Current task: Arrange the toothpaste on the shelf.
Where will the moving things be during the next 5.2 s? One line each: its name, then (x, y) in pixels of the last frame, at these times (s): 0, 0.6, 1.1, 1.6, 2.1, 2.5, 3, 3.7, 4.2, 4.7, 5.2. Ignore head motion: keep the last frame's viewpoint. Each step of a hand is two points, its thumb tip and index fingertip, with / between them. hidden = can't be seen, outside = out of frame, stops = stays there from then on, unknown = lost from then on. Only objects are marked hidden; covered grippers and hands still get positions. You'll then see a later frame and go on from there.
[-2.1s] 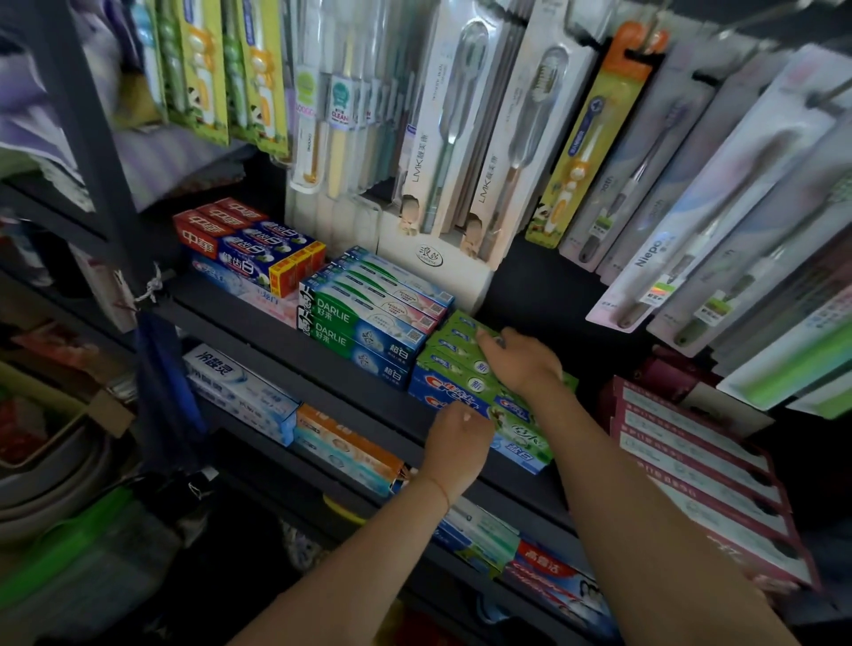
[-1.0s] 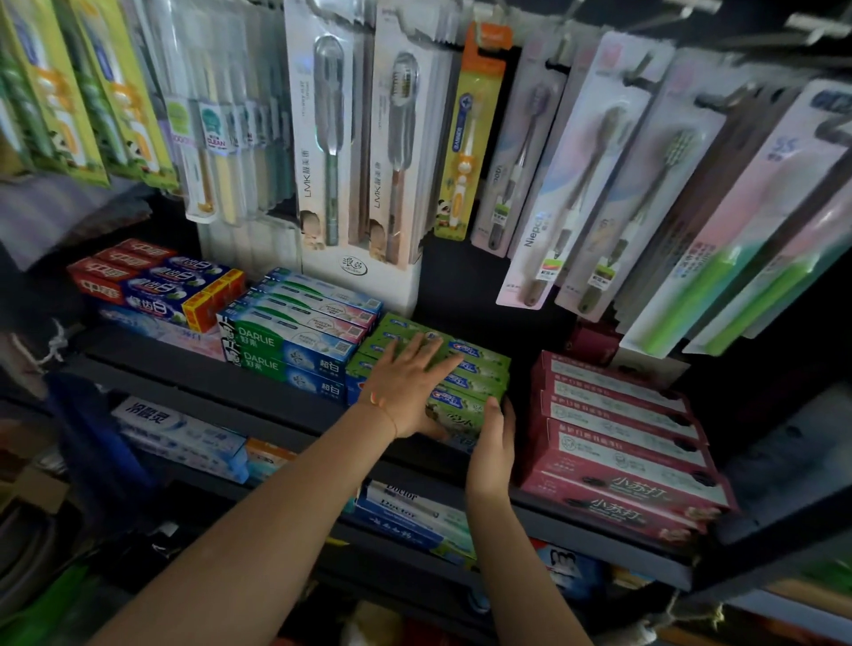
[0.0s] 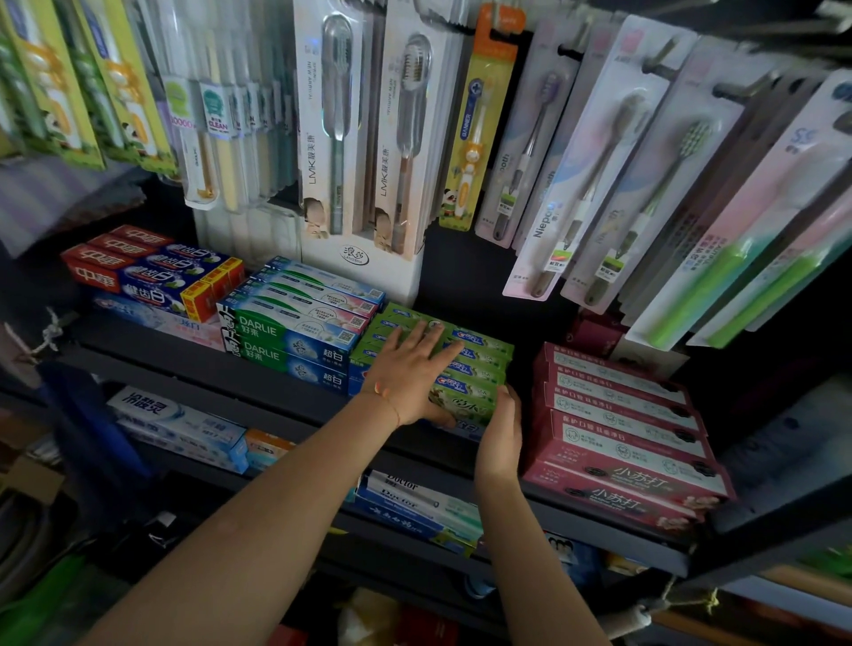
left hand: (457, 418)/(459, 335) (457, 421)/(462, 339) (463, 418)/(455, 328) (375, 425)/(341, 366) (383, 441)/(353, 386) (389, 440)/(359, 386) (396, 438)/(371, 383) (413, 397)/(432, 341) (411, 392)/(435, 344) (422, 400)/(433, 352) (445, 410)/(439, 338)
right hand: (500, 388)/(503, 374) (508, 363)/(487, 361) (484, 419)/(518, 407) (459, 443)/(501, 423) (447, 448)/(501, 424) (445, 450)/(497, 425) (448, 451)/(493, 422) (465, 396)/(508, 378) (466, 413)/(508, 388) (478, 406)/(509, 388) (497, 383)/(504, 371)

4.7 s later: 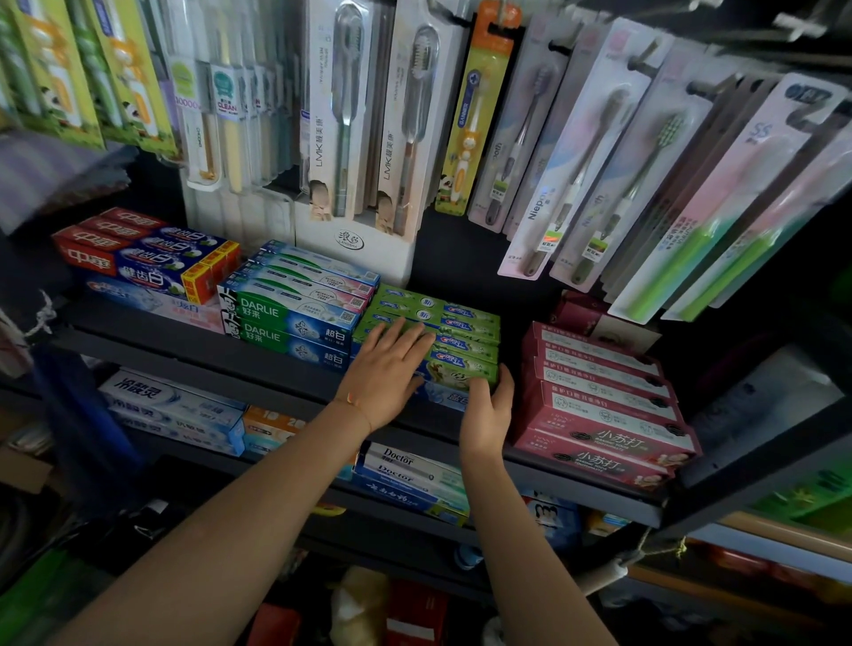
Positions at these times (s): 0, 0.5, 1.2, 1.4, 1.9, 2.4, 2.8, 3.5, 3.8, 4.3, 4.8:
stack of green and blue Crest toothpaste boxes: (427, 345) (427, 345) (424, 346) (425, 346) (424, 349) (426, 342) (426, 344) (423, 344) (407, 343) stops
stack of pink toothpaste boxes: (602, 405) (602, 405) (602, 405) (602, 405) (602, 405) (602, 405) (602, 405) (602, 405) (595, 403) (571, 397) (563, 395)
left hand: (420, 376)/(429, 331) (442, 384)/(435, 317) (449, 392)/(442, 306) (450, 391)/(444, 307) (446, 391)/(441, 306) (449, 390)/(443, 303) (452, 395)/(444, 303) (448, 392)/(442, 302) (529, 433)/(530, 318) (603, 467)/(609, 364) (594, 452)/(604, 361)
right hand: (474, 379)/(501, 363) (491, 357)/(496, 347) (498, 337)/(507, 325) (483, 337)/(507, 325) (452, 320)/(461, 302) (451, 391)/(506, 368) (456, 401)/(493, 376) (453, 382)/(502, 350) (526, 399)/(566, 343) (606, 460)/(625, 370) (602, 454)/(617, 368)

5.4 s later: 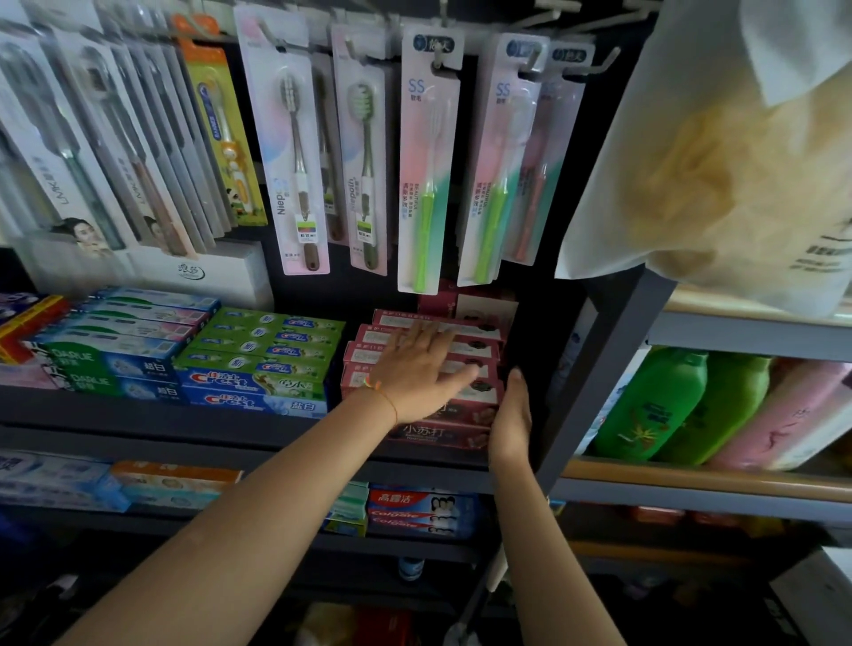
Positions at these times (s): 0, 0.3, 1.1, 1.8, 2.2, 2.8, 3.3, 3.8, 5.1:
stack of pink toothpaste boxes: (423, 378) (425, 375) (408, 369) stops
left hand: (476, 369)/(450, 324) (468, 357)/(460, 322) (449, 352)/(445, 318) (424, 424)/(430, 356) (413, 419)/(420, 357) (401, 417)/(413, 361) (411, 415)/(407, 363) (393, 448)/(379, 431) (389, 434)/(375, 429)
right hand: (511, 363)/(506, 367) (526, 357)/(505, 352) (494, 353)/(463, 356) (461, 421)/(476, 411) (439, 426)/(479, 409) (440, 418)/(481, 404) (442, 420)/(479, 408) (442, 419)/(480, 406) (446, 409)/(488, 396)

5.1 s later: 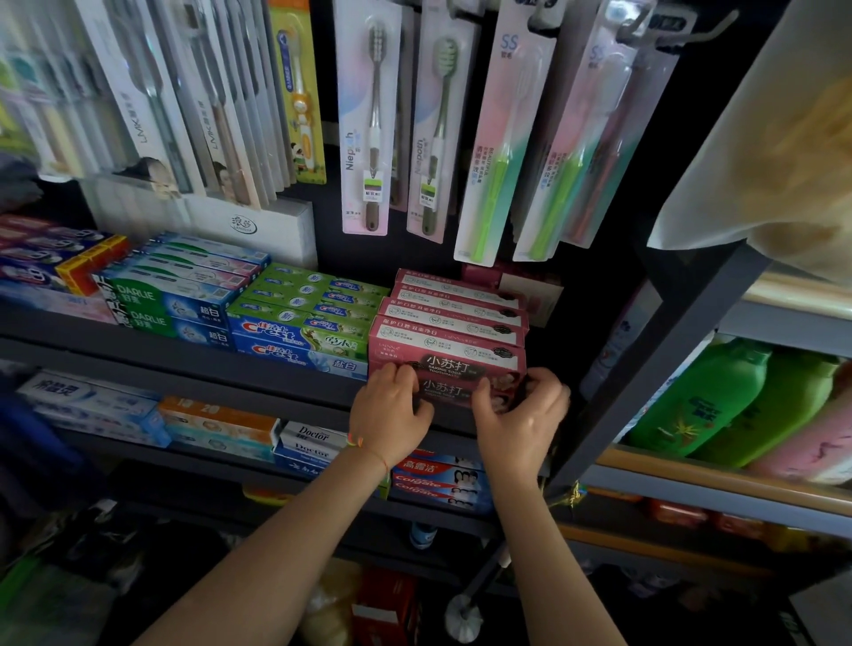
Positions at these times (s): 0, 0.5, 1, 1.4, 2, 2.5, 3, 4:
left hand: (424, 400)/(411, 394) (354, 373)/(351, 309) (359, 371)/(350, 310) (432, 361)/(424, 287) (461, 368)/(451, 304) (474, 336)/(451, 288) (454, 322)/(447, 290) (454, 308)/(450, 280)
right hand: (485, 381)/(528, 373) (400, 374)/(411, 325) (402, 377)/(411, 325) (485, 351)/(530, 331) (513, 360)/(516, 337) (517, 326)/(537, 321) (505, 326)/(509, 312) (519, 320)/(496, 328)

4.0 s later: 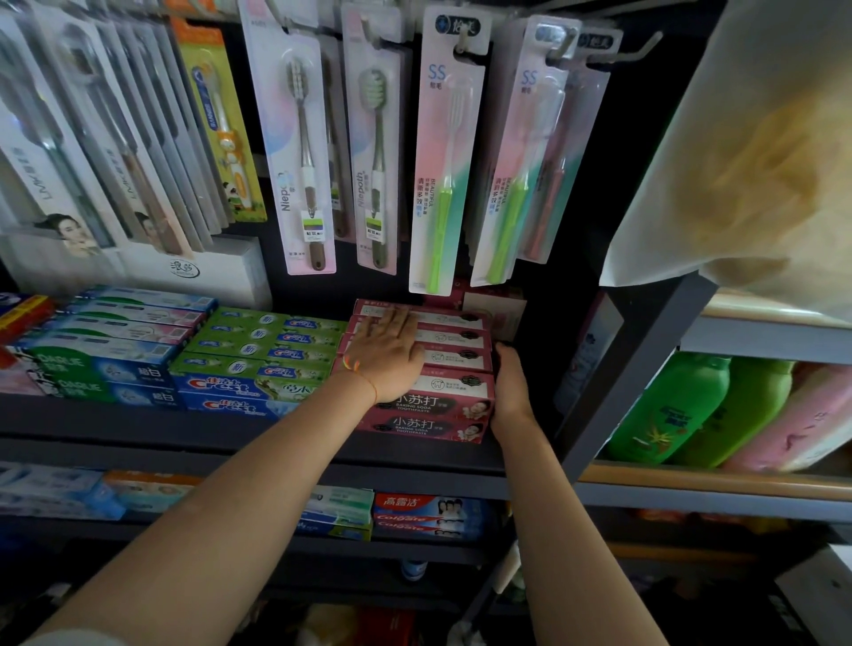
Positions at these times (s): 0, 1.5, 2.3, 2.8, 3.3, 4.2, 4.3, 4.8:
left hand: (419, 339)/(413, 308) (421, 339)/(418, 307) (425, 326)/(417, 290) (455, 414)/(438, 333) (443, 411)/(438, 333) (305, 425)/(308, 435) (265, 485)/(264, 498) (192, 591)/(203, 595)
right hand: (487, 344)/(464, 355) (483, 340)/(454, 349) (516, 376)/(505, 381) (471, 431)/(473, 391) (475, 422)/(482, 395) (347, 501)/(349, 524) (316, 527)/(320, 548) (258, 588)/(253, 598)

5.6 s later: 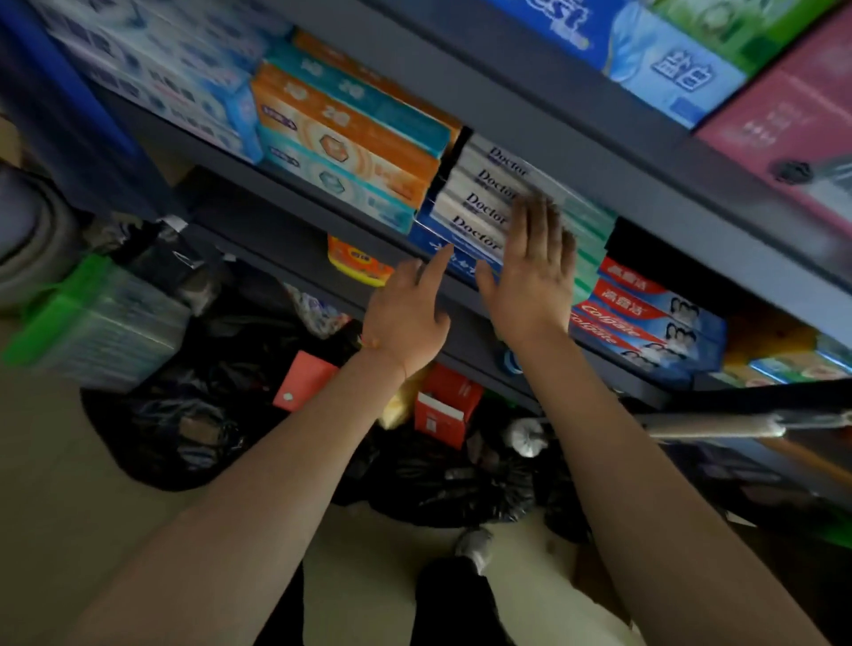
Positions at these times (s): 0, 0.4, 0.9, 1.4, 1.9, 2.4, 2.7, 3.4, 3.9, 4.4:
white and green Doctor toothpaste boxes: (522, 220) (529, 211) (526, 215) (518, 222) (505, 255) (511, 252) (511, 252) (511, 252) (515, 227) (510, 228)
left hand: (443, 306)/(445, 243) (440, 291)/(450, 230) (454, 303)/(440, 234) (462, 291)/(435, 267) (459, 288)/(436, 262) (455, 296)/(440, 259) (455, 297)/(443, 253) (454, 297)/(443, 252) (455, 297)/(449, 247) (456, 298)/(452, 245)
right hand: (483, 257)/(527, 199) (478, 232)/(530, 170) (474, 239)/(519, 174) (461, 265)/(508, 172) (490, 276)/(513, 257) (478, 319)/(504, 302) (475, 314)/(502, 298) (471, 310)/(495, 295) (476, 237)/(509, 182) (477, 226)/(480, 177)

